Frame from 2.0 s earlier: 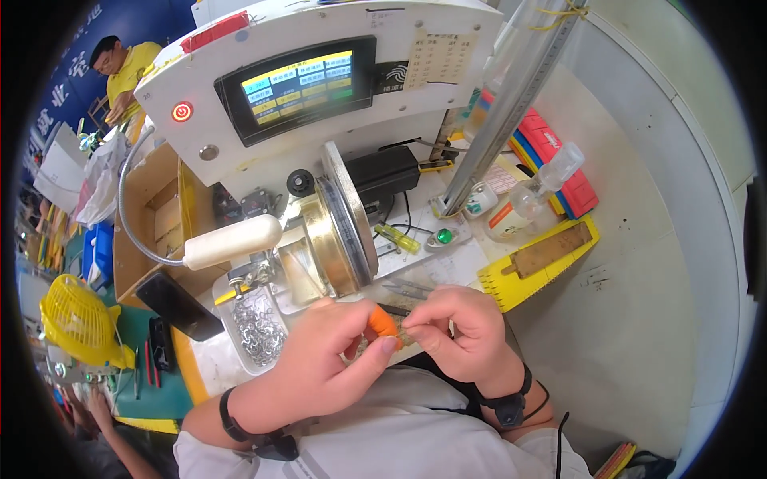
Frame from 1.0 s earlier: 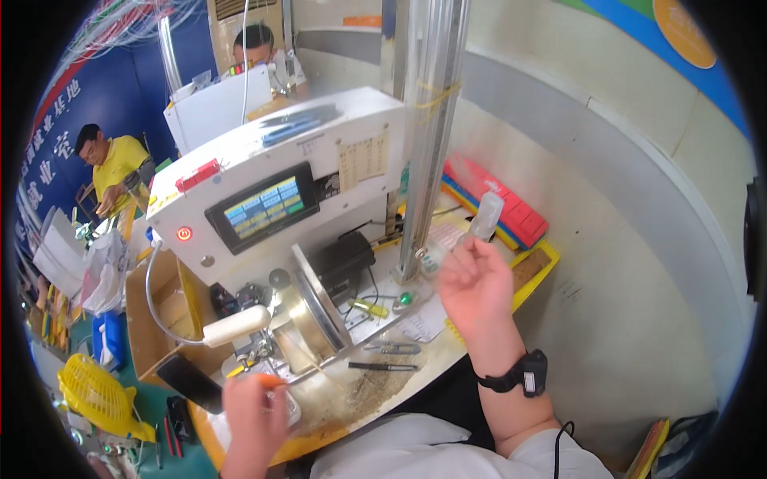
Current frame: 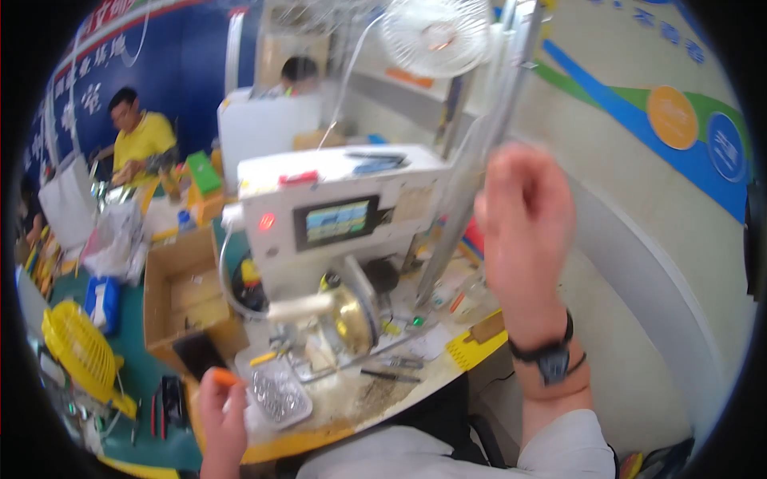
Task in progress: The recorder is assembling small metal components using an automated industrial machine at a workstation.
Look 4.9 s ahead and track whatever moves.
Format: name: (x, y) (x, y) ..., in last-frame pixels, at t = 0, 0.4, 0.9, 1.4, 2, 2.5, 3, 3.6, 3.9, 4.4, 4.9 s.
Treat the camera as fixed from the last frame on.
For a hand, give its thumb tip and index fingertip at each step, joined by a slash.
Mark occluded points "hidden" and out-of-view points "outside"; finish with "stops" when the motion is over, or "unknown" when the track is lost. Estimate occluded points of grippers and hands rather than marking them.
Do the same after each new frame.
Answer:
small metal hook with line: (450, 258) (353, 399) (364, 391) (381, 403) (382, 401) (390, 402) (411, 400) (529, 332) (518, 328) (514, 331) hidden
left hand: (239, 386)/(238, 385) (342, 404)/(334, 401) (357, 404)/(352, 395) (361, 409)/(366, 401) (361, 407)/(363, 404) (365, 405)/(375, 401) (393, 405)/(399, 401) (511, 352)/(521, 328) (514, 345)/(522, 319) (510, 348)/(520, 323) (510, 361)/(526, 330)
right hand: (490, 177)/(490, 174) (359, 403)/(360, 393) (382, 392)/(374, 381) (394, 404)/(387, 399) (392, 401)/(389, 401) (408, 392)/(399, 399) (419, 400)/(416, 404) (533, 335)/(531, 338) (524, 330)/(521, 331) (519, 332)/(516, 333) (522, 339)/(523, 337)

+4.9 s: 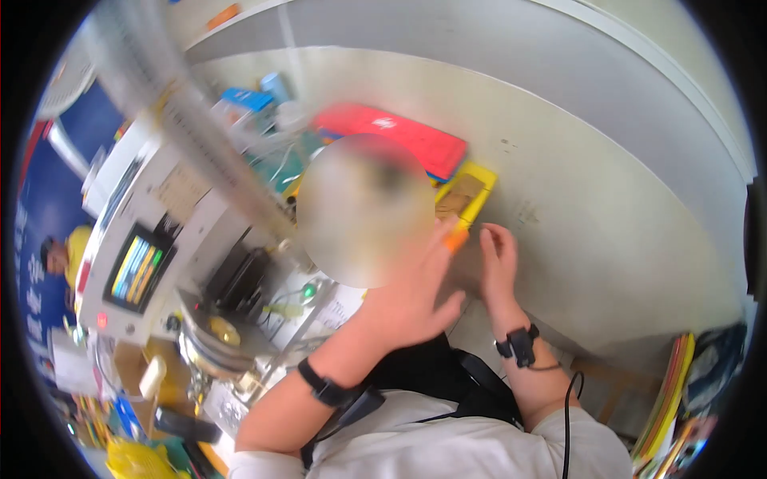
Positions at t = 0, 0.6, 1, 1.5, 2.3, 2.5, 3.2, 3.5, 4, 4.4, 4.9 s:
left hand: (457, 297)/(463, 243) (388, 414)/(402, 396) (396, 413)/(406, 398) (400, 412)/(412, 398) (404, 407)/(414, 394) (404, 406)/(415, 395) (404, 404)/(418, 395) (404, 405)/(417, 398) (406, 405)/(418, 397) (406, 407)/(419, 395) (401, 408)/(410, 396)
right hand: (487, 234)/(490, 229) (196, 340)/(164, 310) (181, 328)/(155, 296) (172, 317)/(147, 277) (176, 307)/(156, 264) (178, 327)/(156, 289) (176, 323)/(156, 283) (172, 322)/(150, 283) (171, 321)/(149, 282) (182, 312)/(167, 270) (174, 290)/(154, 245)

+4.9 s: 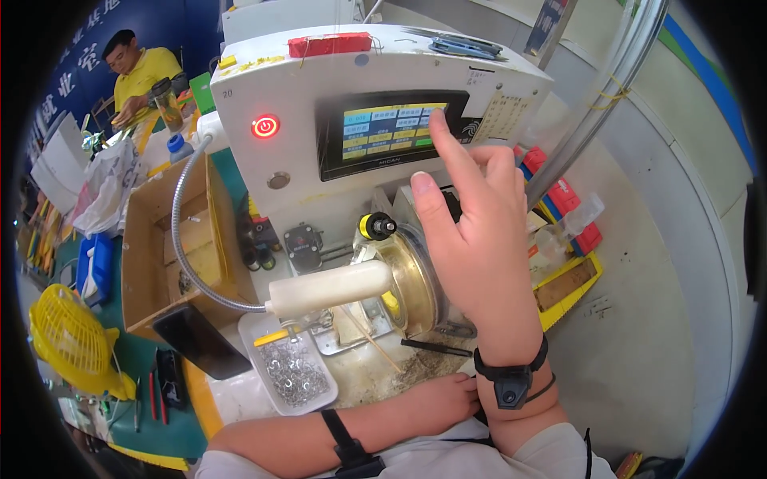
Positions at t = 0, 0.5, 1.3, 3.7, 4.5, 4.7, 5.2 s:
small metal hook: hidden hidden hidden (327, 344) (332, 306) (330, 306) (325, 301)
left hand: (461, 415)/(472, 406) (467, 436)/(473, 431) (306, 377)/(302, 372) (318, 363)/(311, 346) (315, 335)/(313, 305) (305, 334)/(314, 310) (312, 330)/(306, 301)
right hand: (424, 189)/(443, 125) (468, 339)/(472, 319) (320, 403)/(312, 398) (334, 346)/(334, 338) (333, 305)/(334, 303) (331, 307)/(332, 306) (326, 308)/(327, 310)

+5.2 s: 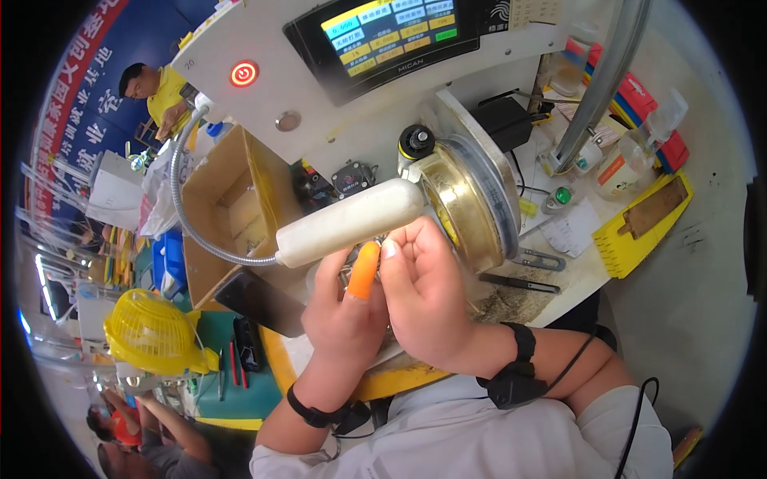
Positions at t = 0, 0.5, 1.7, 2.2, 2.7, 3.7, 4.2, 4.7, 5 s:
thin clear fishing line: hidden hidden hidden (614, 81) (614, 120) (622, 66) (482, 192) (502, 184) (515, 178)
left hand: (378, 275)/(363, 244) (384, 283)/(348, 245) (351, 290)/(327, 262) (337, 298)/(306, 269) (451, 310)/(432, 247) (446, 305)/(417, 243) (433, 266)/(427, 211) (440, 224)/(462, 212) (442, 279)/(449, 280)
right hand: (384, 250)/(386, 252) (404, 252)/(391, 250) (604, 174)/(610, 161) (615, 96)/(615, 92) (613, 134)/(617, 128) (628, 80)/(636, 68) (476, 198)/(465, 196) (466, 217)/(451, 213) (547, 147)/(532, 132)

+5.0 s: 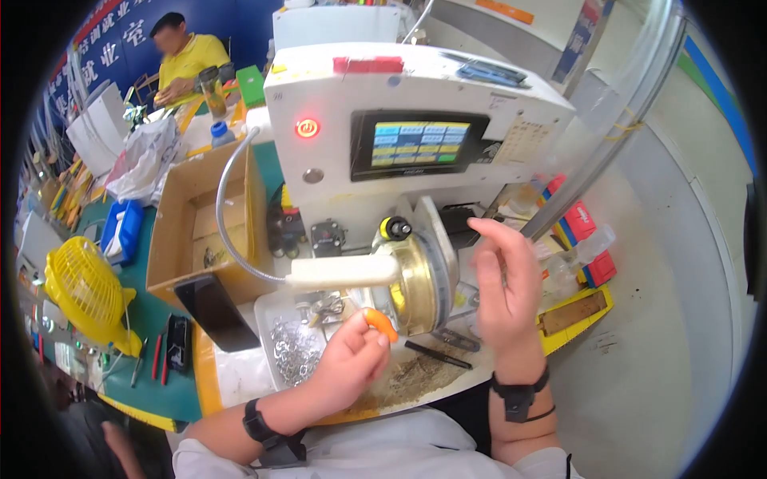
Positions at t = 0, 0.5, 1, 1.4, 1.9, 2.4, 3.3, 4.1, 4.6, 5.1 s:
thin clear fishing line: (458, 270) (478, 267) (484, 268) (484, 270) (525, 247) (543, 246) (533, 267) (442, 282) (358, 292) (357, 291)
left hand: (383, 332)/(388, 334) (296, 319)/(297, 307) (297, 316)/(298, 309) (294, 319)/(291, 307) (298, 323)/(296, 316) (289, 315)/(290, 314) (296, 318)/(295, 313) (297, 322)/(294, 307) (305, 269)/(315, 247) (336, 266)/(350, 265)
right hand: (490, 252)/(483, 240) (471, 271)/(477, 273) (472, 274)/(475, 272) (477, 276)/(478, 275) (527, 250)/(530, 258) (545, 248)/(548, 255) (529, 270)/(535, 282) (531, 284)/(539, 285) (353, 307)/(350, 278) (354, 287)/(350, 282)

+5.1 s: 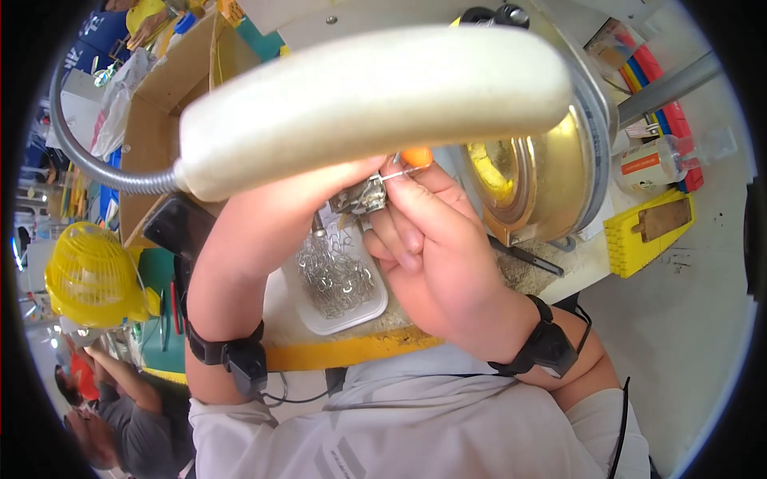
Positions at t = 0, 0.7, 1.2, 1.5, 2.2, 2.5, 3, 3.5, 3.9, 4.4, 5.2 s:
thin wooden stick: (443, 236) (443, 236) (443, 236) (443, 236) (443, 236) (443, 236) (443, 236) (443, 236) (461, 270) (525, 299) (525, 314)
small metal hook: (383, 178) (413, 197) (403, 197) hidden hidden hidden (391, 304) hidden hidden hidden hidden
thin clear fishing line: (401, 172) (412, 236) (400, 205) hidden hidden hidden hidden hidden hidden hidden hidden
left hand: (359, 136)/(386, 131) (399, 336)/(421, 318) (363, 224)/(379, 176) (371, 156)/(379, 122) (377, 152)/(377, 118) (363, 179)/(349, 151) (378, 228)/(389, 207) (400, 296)/(420, 292) (395, 276)/(405, 266) (390, 281)/(399, 276) (390, 283)/(392, 279)
right hand: (395, 167)/(388, 159) (433, 191)/(408, 197) (423, 202)/(414, 202) (409, 194)/(402, 193) (394, 157)/(380, 144) (419, 193)/(397, 209) (412, 304)/(402, 309) (444, 303)/(459, 278) (451, 270)/(449, 243) (571, 379)/(576, 348) (541, 359)/(553, 342)

